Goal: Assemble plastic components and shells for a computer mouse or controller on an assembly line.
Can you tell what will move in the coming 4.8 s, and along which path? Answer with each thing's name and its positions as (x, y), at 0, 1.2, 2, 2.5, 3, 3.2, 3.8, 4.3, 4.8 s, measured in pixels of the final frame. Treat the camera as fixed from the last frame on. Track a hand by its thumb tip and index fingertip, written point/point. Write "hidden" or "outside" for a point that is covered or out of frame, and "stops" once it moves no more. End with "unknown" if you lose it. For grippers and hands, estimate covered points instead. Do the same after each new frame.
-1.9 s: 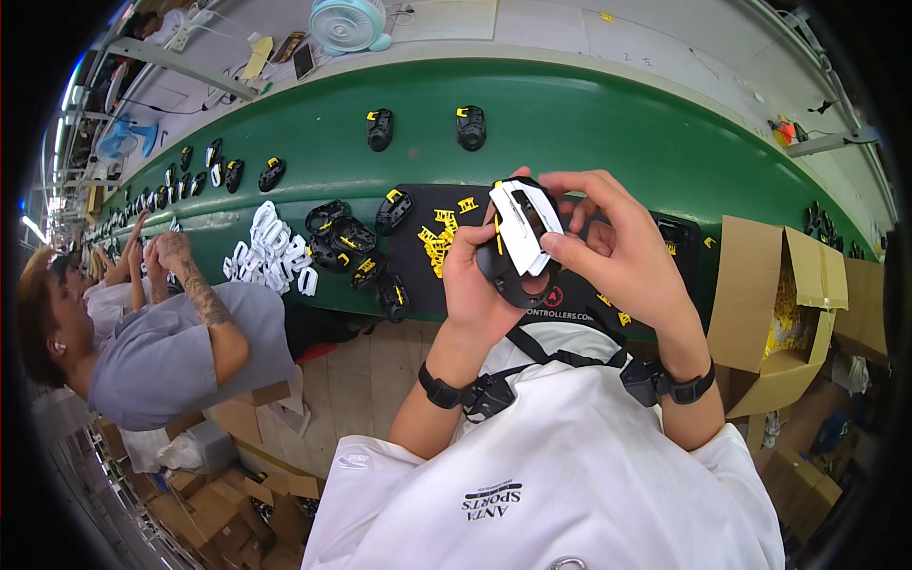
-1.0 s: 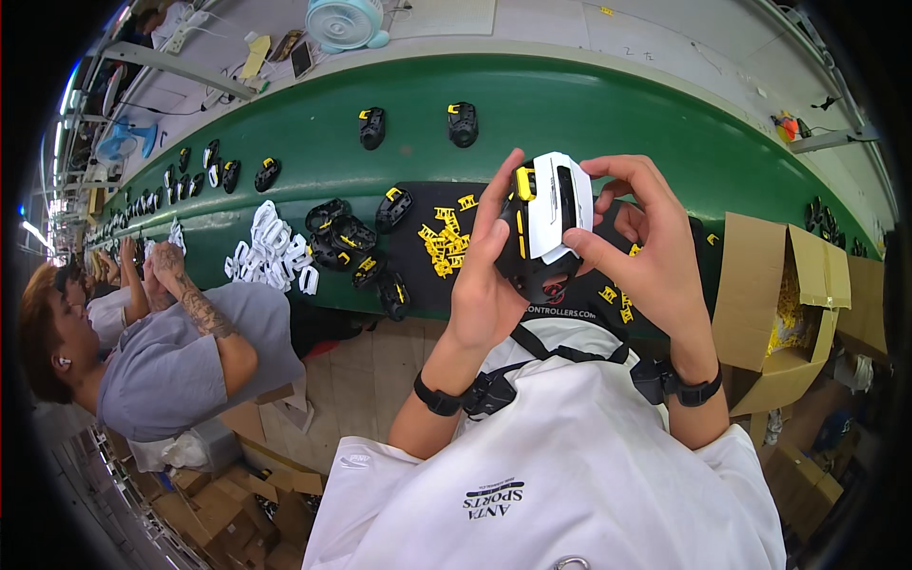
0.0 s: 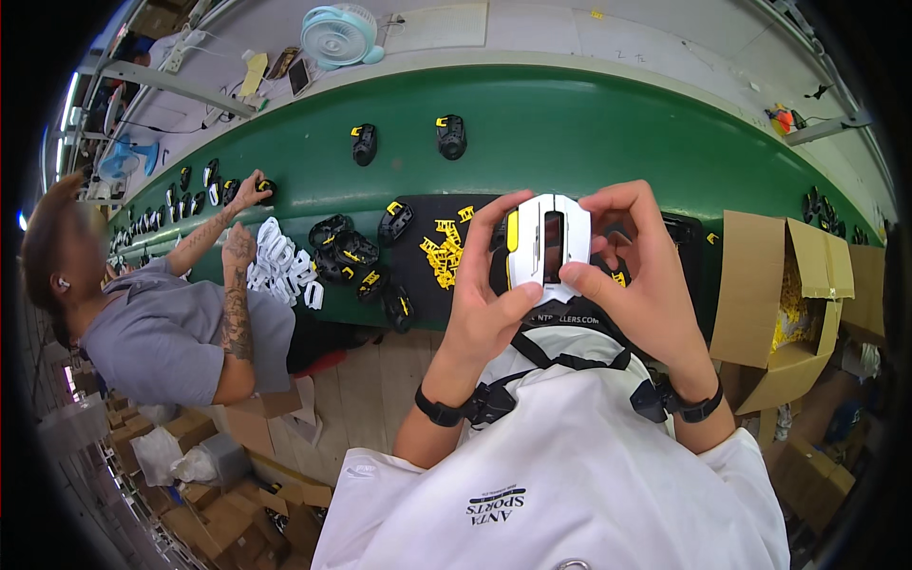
black mouse shell with white cover: (549, 254) (543, 338) (589, 365) (656, 373) (628, 430) (616, 442) (624, 464) (630, 467) (611, 296)
left hand: (540, 286)/(524, 195) (541, 353)/(523, 280) (610, 378)/(590, 311) (665, 396)/(635, 341) (635, 408)/(635, 408) (623, 421)/(623, 424) (636, 450)/(631, 441) (643, 427)/(633, 441) (619, 334)/(598, 257)
right hand: (564, 271)/(588, 207) (553, 333)/(558, 289) (598, 350)/(599, 342) (676, 381)/(662, 351) (632, 450)/(634, 389) (624, 469)/(622, 408) (632, 467)/(641, 437) (642, 454)/(650, 435) (616, 263)/(611, 285)

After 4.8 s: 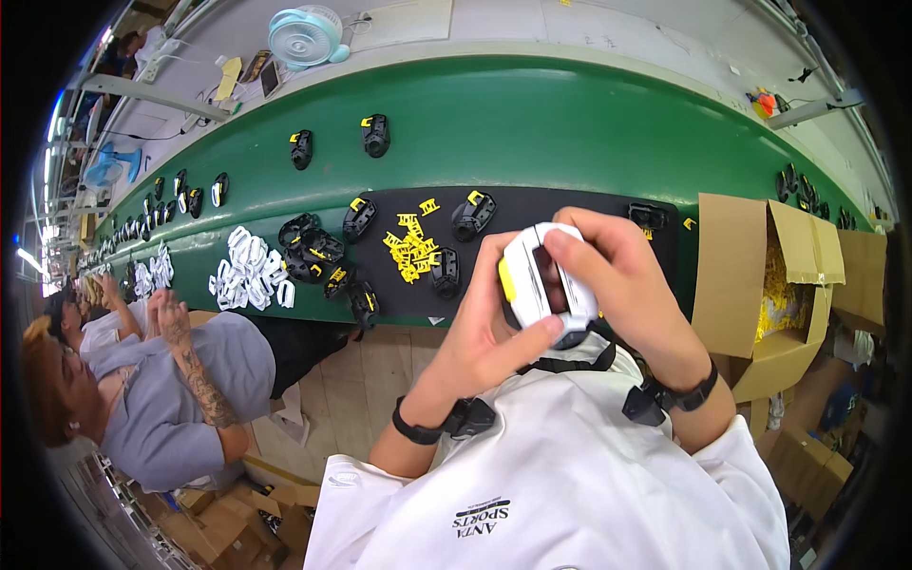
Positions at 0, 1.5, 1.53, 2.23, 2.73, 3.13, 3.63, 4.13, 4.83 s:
black mouse shell with white cover: (544, 282) (521, 252) (523, 252) (539, 249) (544, 239) (545, 244) (557, 262) (550, 257) (488, 294)
left hand: (556, 323)/(532, 241) (504, 283)/(516, 245) (520, 292)/(501, 239) (520, 250)/(509, 231) (526, 254)/(509, 229) (533, 264)/(520, 236) (525, 270)/(515, 241) (535, 263)/(522, 239) (444, 298)/(446, 264)
right hand: (544, 245)/(545, 270) (550, 269)/(542, 234) (550, 264)/(542, 232) (553, 247)/(548, 230) (562, 246)/(556, 220) (563, 257)/(559, 230) (572, 264)/(555, 233) (583, 268)/(567, 230) (471, 301)/(437, 270)

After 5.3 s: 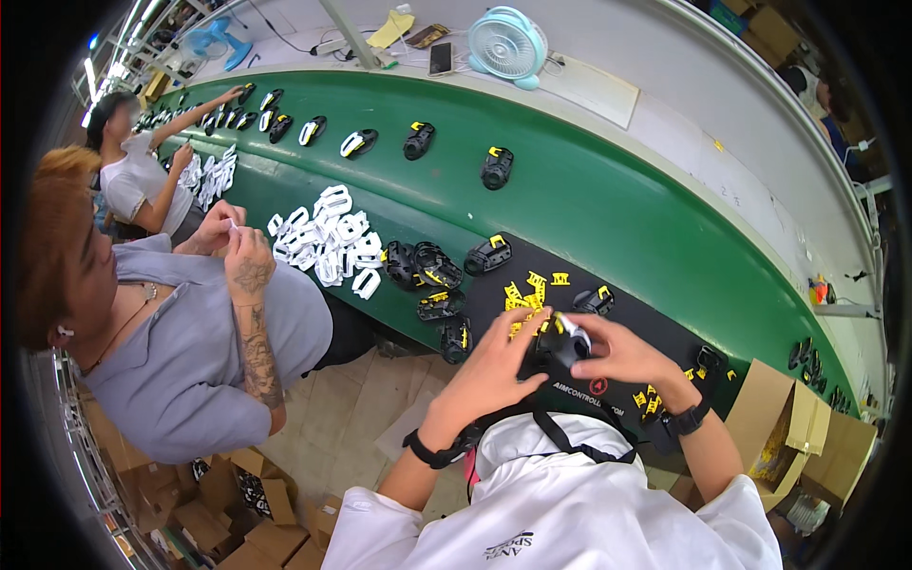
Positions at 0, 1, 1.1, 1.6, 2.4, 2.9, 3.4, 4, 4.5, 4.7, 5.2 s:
black mouse shell with white cover: (561, 342) (557, 193) stops
black mouse shell with yellow buttons: (455, 339) (455, 339) (455, 339) (455, 339) (455, 339) (461, 337) (557, 404) (645, 446) (679, 436) (681, 444) (658, 490)
white mouse top cover: hidden hidden hidden hidden (365, 294) (432, 342) (508, 370) (688, 384) (693, 414) (667, 432) (644, 489)
left hand: (535, 374)/(549, 317) (434, 374)/(436, 354) (449, 362)/(454, 342) (432, 330)/(424, 322) (368, 300)/(362, 296) (454, 346)/(436, 343) (515, 380)/(507, 359) (627, 431)/(640, 391) (640, 404)/(652, 366) (652, 447)/(653, 390) (642, 469)/(642, 458)
right hand: (573, 372)/(564, 319) (574, 246)/(587, 218) (612, 277)/(612, 273) (664, 383)/(658, 388) (627, 383)/(624, 386) (624, 381)/(621, 382) (663, 398)/(658, 394) (705, 386)/(705, 374) (702, 394)/(698, 375) (677, 418)/(676, 399) (648, 477)/(654, 467)

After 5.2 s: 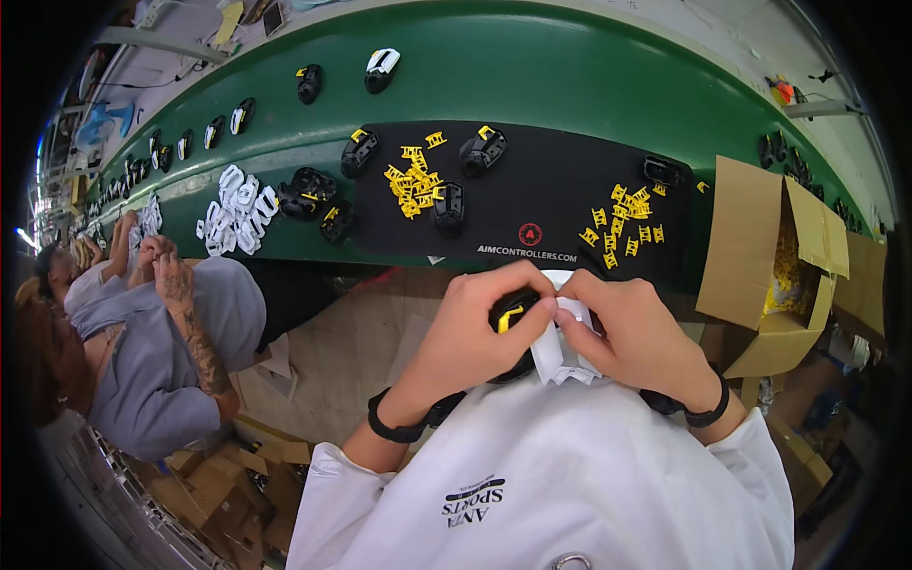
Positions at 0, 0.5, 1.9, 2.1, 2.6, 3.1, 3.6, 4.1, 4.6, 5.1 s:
black mouse shell with yellow buttons: (513, 331) (504, 344) (511, 172) (507, 166) (521, 174) (534, 179) (577, 237) (592, 257) (591, 256) (617, 347)
white mouse top cover: (563, 339) (548, 332) (543, 158) (537, 159) (546, 164) (541, 159) (586, 236) (600, 266) (599, 276) (638, 361)
left hand: (547, 310)/(546, 295) (552, 301)/(551, 299) (496, 179)/(480, 92) (475, 167)/(465, 91) (502, 174)/(502, 101) (534, 190)/(519, 119) (584, 277)/(578, 178) (594, 306)/(606, 190) (574, 295)/(605, 193) (586, 355)/(637, 297)
right hand: (560, 320)/(570, 305) (559, 340)/(567, 331) (555, 215)/(568, 145) (556, 213)/(568, 122) (547, 226)/(570, 129) (572, 193)/(572, 126) (600, 221)/(600, 175) (608, 243)/(583, 218) (611, 293)/(588, 241) (597, 387)/(601, 316)

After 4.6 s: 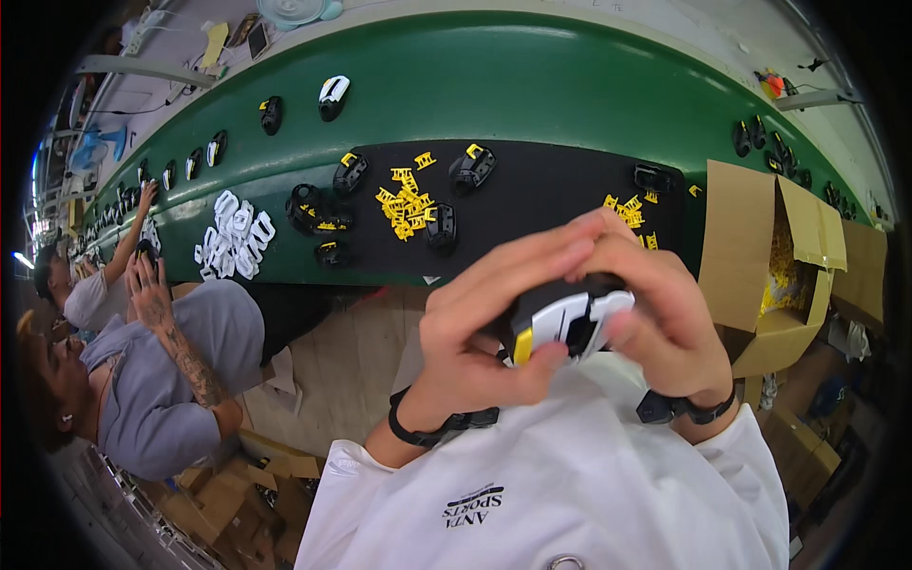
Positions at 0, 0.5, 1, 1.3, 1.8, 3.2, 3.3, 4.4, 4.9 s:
black mouse shell with yellow buttons: (563, 316) (571, 404) (540, 469) (540, 471) (549, 458) (528, 274) (528, 269) (547, 214) (544, 228)
white mouse top cover: (577, 322) (609, 400) (579, 480) (586, 478) (593, 462) (521, 227) (523, 228) hidden hidden
left hand: (555, 336)/(582, 241) (569, 390)/(612, 345) (503, 490)/(571, 459) (503, 493)/(575, 458) (530, 466)/(591, 433) (461, 205)/(543, 211) (453, 207)/(547, 219) (528, 227)/(510, 200) (501, 230)/(487, 203)
right hand: (587, 340)/(566, 288) (577, 425)/(578, 362) (563, 441)/(577, 404) (574, 433)/(576, 407) (564, 442)/(577, 400) (596, 279)/(547, 243) (592, 277)/(547, 236) (565, 222)/(560, 196) (553, 229)/(531, 191)

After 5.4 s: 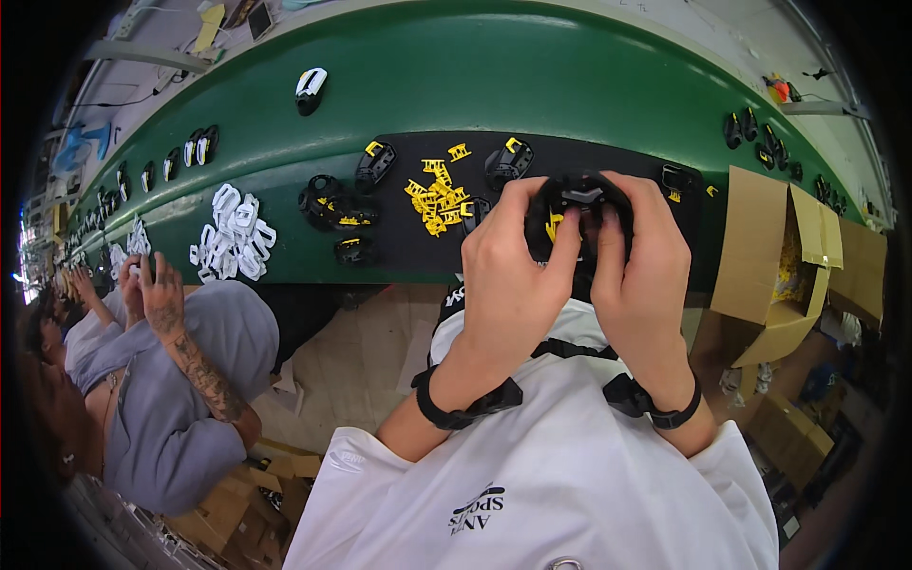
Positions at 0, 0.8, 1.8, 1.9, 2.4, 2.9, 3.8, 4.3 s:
black mouse shell with yellow buttons: (577, 214) (481, 187) (326, 92) stops
white mouse top cover: hidden (486, 181) (326, 81) stops
black mouse shell with yellow buttons: (375, 164) (375, 164) (379, 163) (389, 157) (445, 189) (540, 186) (568, 235) (651, 219)
left hand: (569, 216)/(552, 188) (458, 210)/(449, 191) (378, 164)/(343, 142) (397, 174)/(369, 152) (451, 217)/(421, 176) (282, 253)/(271, 258) (479, 234)/(481, 218) (609, 220)/(597, 181)
right hand: (610, 216)/(605, 190) (529, 220)/(491, 154) (593, 244)/(580, 218) (570, 241)/(555, 217) (450, 176)/(442, 172) (540, 173)/(535, 166) (585, 211)/(571, 219) (680, 199)/(653, 197)

